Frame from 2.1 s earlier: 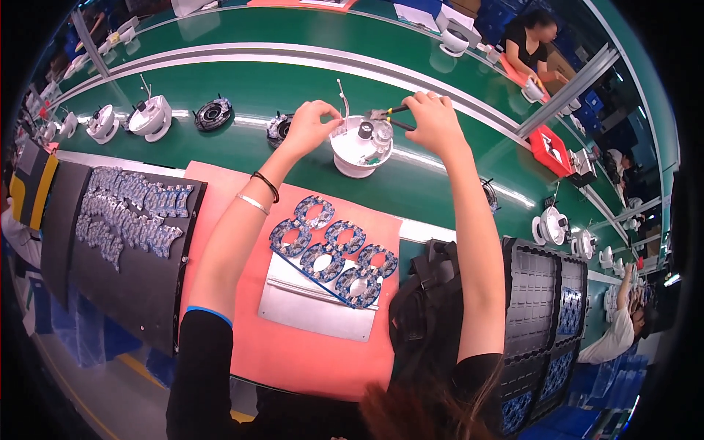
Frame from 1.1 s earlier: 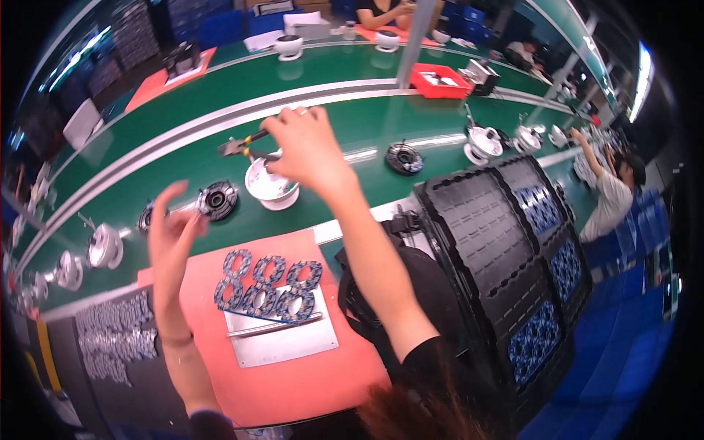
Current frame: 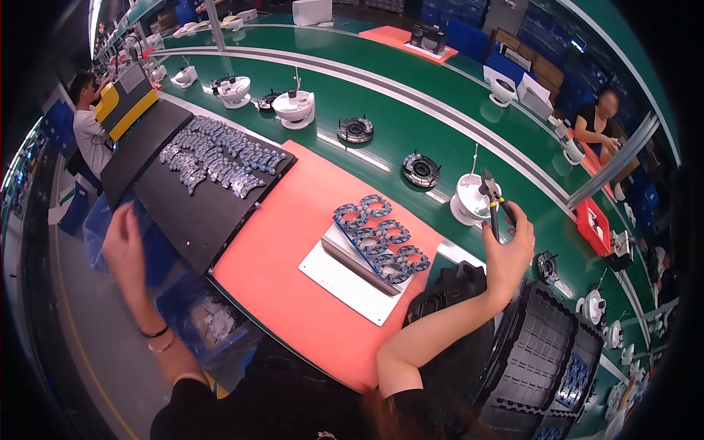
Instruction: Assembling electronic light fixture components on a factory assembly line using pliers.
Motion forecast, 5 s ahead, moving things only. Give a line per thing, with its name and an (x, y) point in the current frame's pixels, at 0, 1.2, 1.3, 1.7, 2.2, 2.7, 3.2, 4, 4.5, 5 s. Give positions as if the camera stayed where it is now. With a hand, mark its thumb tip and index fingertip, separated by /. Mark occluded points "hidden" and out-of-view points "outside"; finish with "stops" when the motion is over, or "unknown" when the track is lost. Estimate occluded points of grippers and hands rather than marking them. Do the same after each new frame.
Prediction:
black and yellow cutting pliers: (496, 202) (372, 162) (366, 161) (381, 161) (375, 163) (374, 165) (371, 165) (368, 162) (374, 159) (372, 166)
left hand: (130, 212)/(129, 204) (361, 220)/(377, 199) (357, 211)/(377, 198) (362, 201)/(373, 191) (361, 194)/(371, 188) (356, 198)/(363, 189) (357, 196)/(364, 188) (358, 193)/(369, 184) (358, 184)/(362, 183) (348, 179)/(349, 181)
right hand: (491, 226)/(512, 205) (360, 198)/(384, 148) (354, 196)/(375, 148) (368, 192)/(392, 148) (362, 193)/(387, 152) (366, 196)/(386, 153) (365, 197)/(385, 155) (367, 196)/(386, 154) (371, 191)/(395, 155) (368, 194)/(393, 152)

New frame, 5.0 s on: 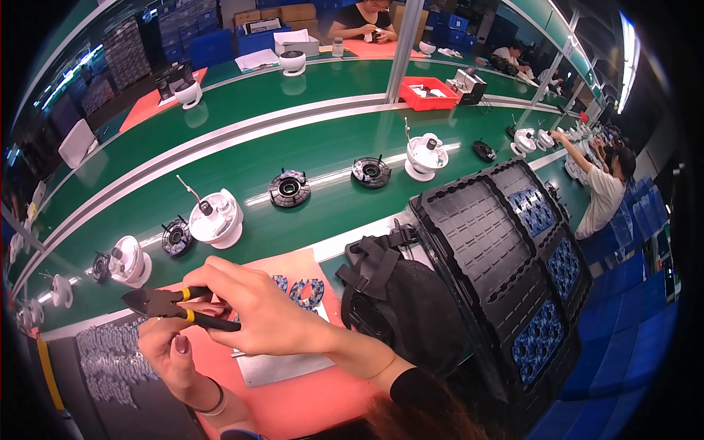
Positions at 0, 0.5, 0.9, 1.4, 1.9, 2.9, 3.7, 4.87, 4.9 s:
black and yellow cutting pliers: (186, 305) (187, 293) (193, 297) (210, 286) (293, 161) (293, 168) (304, 148) (275, 198) (274, 198)
left hand: (184, 335)/(192, 319) (189, 332)/(195, 310) (192, 332)/(195, 316) (199, 325)/(203, 310) (210, 221)/(217, 212) (274, 174)/(273, 176) (221, 180)/(225, 168) (243, 199)/(245, 197) (243, 200)/(246, 197)
right hand: (209, 323)/(185, 278) (206, 319)/(188, 277) (211, 325)/(192, 281) (211, 318)/(194, 276) (287, 189)/(293, 155) (314, 158)/(295, 158) (326, 140)/(306, 134) (290, 201)/(278, 191) (291, 200)/(279, 191)

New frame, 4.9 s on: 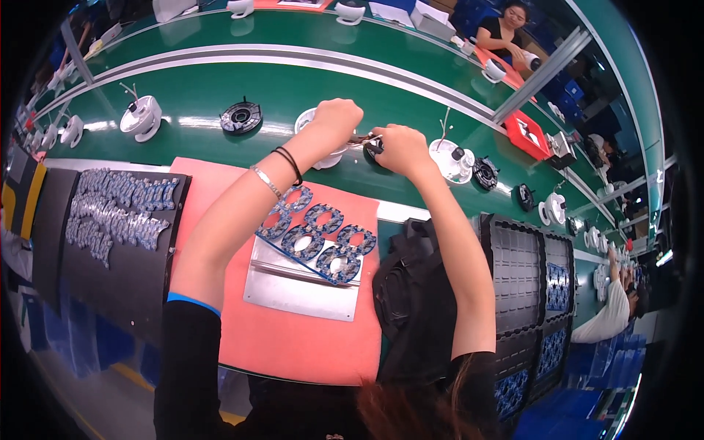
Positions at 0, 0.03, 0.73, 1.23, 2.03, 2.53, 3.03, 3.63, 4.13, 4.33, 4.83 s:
black and yellow cutting pliers: (371, 140) (370, 139) (450, 101) (445, 137) (354, 179) (283, 192) (273, 202) (281, 200) (297, 190) (294, 193) (305, 184)
left hand: (342, 123)/(345, 122) (342, 123)/(346, 123) (147, 401)/(138, 380) (158, 392)/(155, 395) (332, 308)/(335, 234) (293, 285)/(283, 251) (278, 287)/(284, 265) (264, 268)/(282, 252) (281, 272)/(289, 257) (287, 271)/(292, 254) (302, 273)/(305, 254)
right hand: (384, 150)/(377, 135) (385, 150)/(378, 135) (438, 125)/(459, 101) (424, 160)/(454, 127) (346, 212)/(366, 146) (283, 235)/(277, 164) (274, 237)/(268, 169) (269, 229)/(276, 171) (273, 213)/(294, 162) (272, 216)/(291, 165) (281, 209)/(304, 155)

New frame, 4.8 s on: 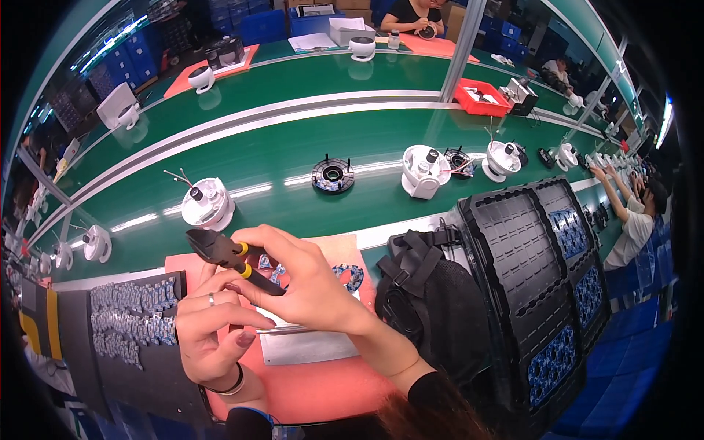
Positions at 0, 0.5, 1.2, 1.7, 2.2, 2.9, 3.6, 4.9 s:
black and yellow cutting pliers: (244, 261) (246, 258) (262, 255) (267, 252) (272, 248) (248, 255) (327, 113) (338, 132)
left hand: (257, 337)/(266, 318) (257, 334)/(266, 317) (273, 333)/(270, 322) (268, 324)/(269, 319) (269, 321)/(270, 318) (261, 327)/(256, 317) (271, 176)/(266, 167) (293, 166)/(288, 170)
right hand: (235, 287)/(231, 240) (236, 281)/(236, 237) (244, 279)/(240, 239) (246, 276)/(239, 234) (247, 273)/(244, 232) (238, 282)/(226, 238) (341, 130)/(333, 97) (359, 125)/(338, 119)

